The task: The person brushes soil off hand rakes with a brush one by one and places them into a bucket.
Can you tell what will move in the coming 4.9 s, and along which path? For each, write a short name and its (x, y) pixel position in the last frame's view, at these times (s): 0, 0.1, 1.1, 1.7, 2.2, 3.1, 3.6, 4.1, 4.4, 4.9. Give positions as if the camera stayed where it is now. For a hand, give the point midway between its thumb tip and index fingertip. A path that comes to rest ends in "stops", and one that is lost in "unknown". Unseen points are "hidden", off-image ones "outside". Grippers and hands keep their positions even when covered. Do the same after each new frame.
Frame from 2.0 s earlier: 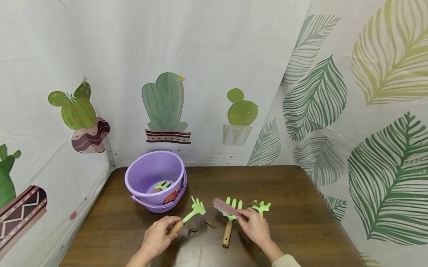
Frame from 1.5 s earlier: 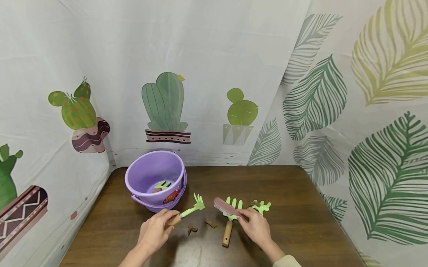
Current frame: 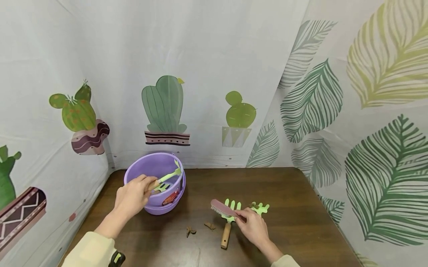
small green rake with wooden handle: (166, 178) (165, 176) (157, 170) (157, 173) (157, 176) (156, 187) stops
pink cleaning brush: (227, 211) (227, 210) (229, 209) (231, 210) (231, 210) (232, 209) (231, 210) (233, 208) (234, 207) (238, 206)
left hand: (154, 187) (154, 185) (146, 177) (151, 177) (152, 177) (153, 175) (153, 177) (162, 181) (169, 185) (186, 197)
right hand: (236, 217) (236, 217) (239, 218) (240, 218) (240, 217) (241, 217) (242, 218) (243, 218) (244, 218) (247, 217)

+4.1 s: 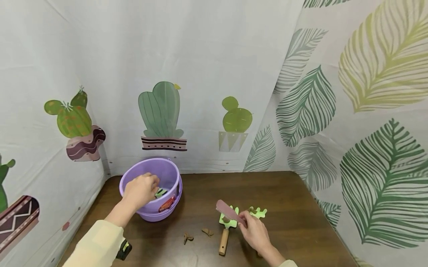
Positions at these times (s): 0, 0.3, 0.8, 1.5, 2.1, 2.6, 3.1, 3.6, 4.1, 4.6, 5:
pink cleaning brush: (231, 213) (232, 212) (236, 211) (242, 210) (248, 211) (253, 210) stops
left hand: (158, 186) (166, 190) (183, 202) (199, 219) (214, 231) (226, 234) (230, 234) (226, 237) (225, 234) stops
right hand: (240, 222) (241, 222) (245, 221) (251, 220) (259, 221) (263, 221) stops

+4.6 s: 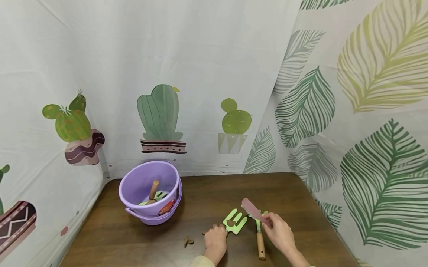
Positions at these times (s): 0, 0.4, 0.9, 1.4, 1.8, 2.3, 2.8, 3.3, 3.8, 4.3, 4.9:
green garden fork with wooden handle: (227, 231) (226, 232) (223, 230) (213, 224) (205, 224) (200, 222) (199, 224) (202, 224) (199, 227) stops
pink cleaning brush: (255, 212) (254, 211) (255, 210) (252, 211) (244, 212) (232, 212) (220, 217) (217, 220) (215, 221) (216, 222) (219, 222)
left hand: (224, 235) (224, 235) (220, 234) (209, 230) (199, 229) (194, 229) (192, 230) (195, 231) (192, 234) stops
right hand: (265, 224) (264, 222) (265, 221) (263, 221) (254, 221) (242, 221) (231, 224) (228, 226) (227, 228) (228, 228) (230, 228)

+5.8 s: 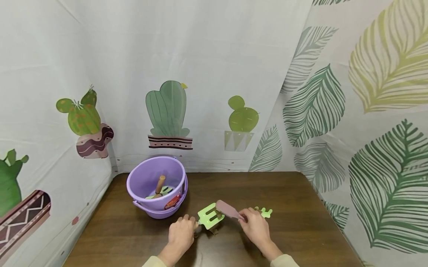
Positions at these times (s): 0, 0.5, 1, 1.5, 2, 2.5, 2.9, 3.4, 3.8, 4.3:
pink cleaning brush: (231, 212) (226, 218) (237, 216) (239, 214) (238, 214) (238, 214) (233, 213) (223, 215) stops

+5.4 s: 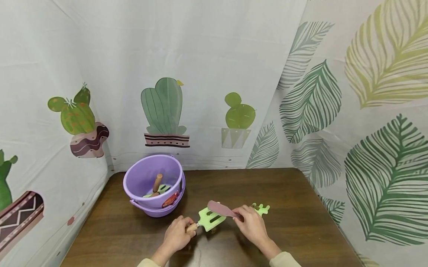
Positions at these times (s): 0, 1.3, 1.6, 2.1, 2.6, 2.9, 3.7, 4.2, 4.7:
green garden fork with wooden handle: (198, 225) (197, 224) (198, 225) (198, 224) (199, 225) (198, 224) (197, 226) (193, 224) (190, 216)
pink cleaning brush: (224, 211) (222, 214) (222, 214) (223, 214) (224, 212) (226, 210) (232, 208) (235, 208) (237, 210)
left hand: (196, 231) (195, 232) (197, 232) (197, 232) (198, 233) (197, 232) (195, 234) (191, 233) (187, 225)
right hand: (235, 217) (233, 220) (232, 219) (234, 220) (235, 217) (236, 216) (242, 215) (245, 216) (247, 217)

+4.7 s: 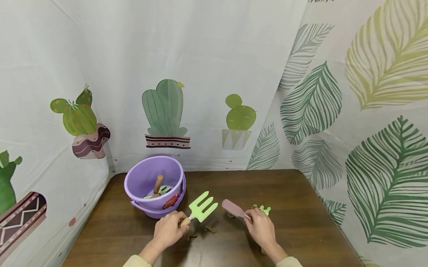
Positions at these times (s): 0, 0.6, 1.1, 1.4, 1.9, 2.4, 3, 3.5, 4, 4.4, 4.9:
green garden fork with wooden handle: (191, 217) (190, 205) (180, 188) (174, 183) (161, 177) (154, 178) (152, 178) (154, 178) (159, 194) (159, 194) hidden
left hand: (188, 226) (187, 213) (177, 196) (170, 190) (157, 183) (151, 184) (149, 182) (151, 182) (152, 182) (157, 181) (166, 186)

